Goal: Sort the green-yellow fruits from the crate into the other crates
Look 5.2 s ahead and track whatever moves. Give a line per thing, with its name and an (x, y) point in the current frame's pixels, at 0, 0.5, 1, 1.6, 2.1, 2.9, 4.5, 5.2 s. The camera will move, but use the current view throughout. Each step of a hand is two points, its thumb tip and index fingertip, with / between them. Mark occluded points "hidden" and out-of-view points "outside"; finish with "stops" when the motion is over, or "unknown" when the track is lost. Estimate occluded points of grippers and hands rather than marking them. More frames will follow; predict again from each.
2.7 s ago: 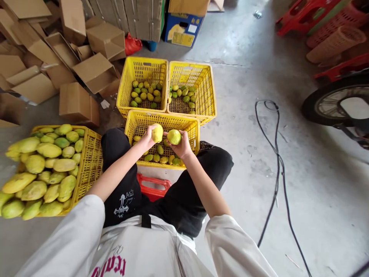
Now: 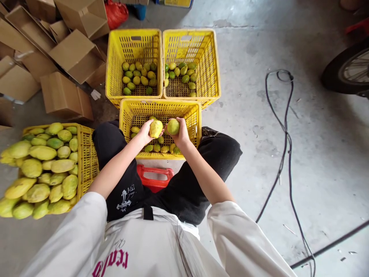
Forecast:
left hand: (153, 120)/(160, 121) (159, 118)/(158, 119) (147, 119)/(157, 120) (154, 114)/(157, 119) (150, 115)/(159, 121) (153, 115)/(157, 120) (162, 118)/(158, 119) (153, 116)/(158, 122)
right hand: (175, 115)/(172, 120) (171, 114)/(173, 118) (172, 116)/(170, 119) (171, 116)/(171, 120) (174, 115)/(169, 121) (173, 119)/(170, 122) (168, 118)/(172, 121) (172, 118)/(170, 123)

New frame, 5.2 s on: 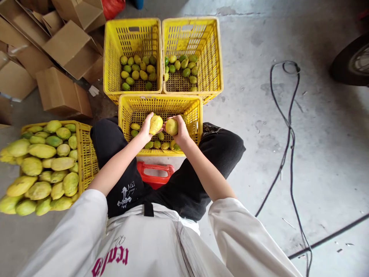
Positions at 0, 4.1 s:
right hand: (172, 113)/(169, 118) (161, 118)/(167, 119)

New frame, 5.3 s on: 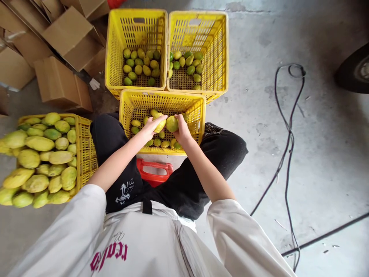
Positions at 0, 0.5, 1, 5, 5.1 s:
left hand: (168, 115)/(162, 117) (161, 112)/(161, 116) unknown

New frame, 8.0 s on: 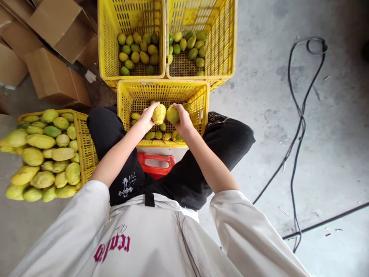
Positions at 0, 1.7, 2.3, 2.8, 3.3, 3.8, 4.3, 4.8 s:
right hand: (172, 99)/(172, 107) (178, 97)/(175, 107) (173, 96)/(174, 105) (181, 96)/(175, 107) (169, 101)/(170, 108) (176, 97)/(172, 108) (173, 99)/(173, 106) (179, 96)/(173, 106)

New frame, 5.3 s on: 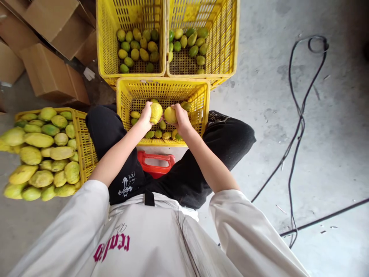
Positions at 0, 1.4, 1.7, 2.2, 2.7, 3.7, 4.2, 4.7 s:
left hand: (152, 96)/(160, 104) (162, 100)/(160, 101) (151, 102)/(161, 101) (163, 98)/(162, 102) (150, 103)/(160, 103) (155, 99)/(160, 103) (163, 101)/(163, 102) (158, 99)/(163, 102)
right hand: (170, 101)/(171, 108) (168, 98)/(172, 104) (170, 98)/(171, 106) (173, 97)/(172, 103) (178, 95)/(173, 103) (178, 95)/(173, 106) (175, 95)/(173, 103) unknown

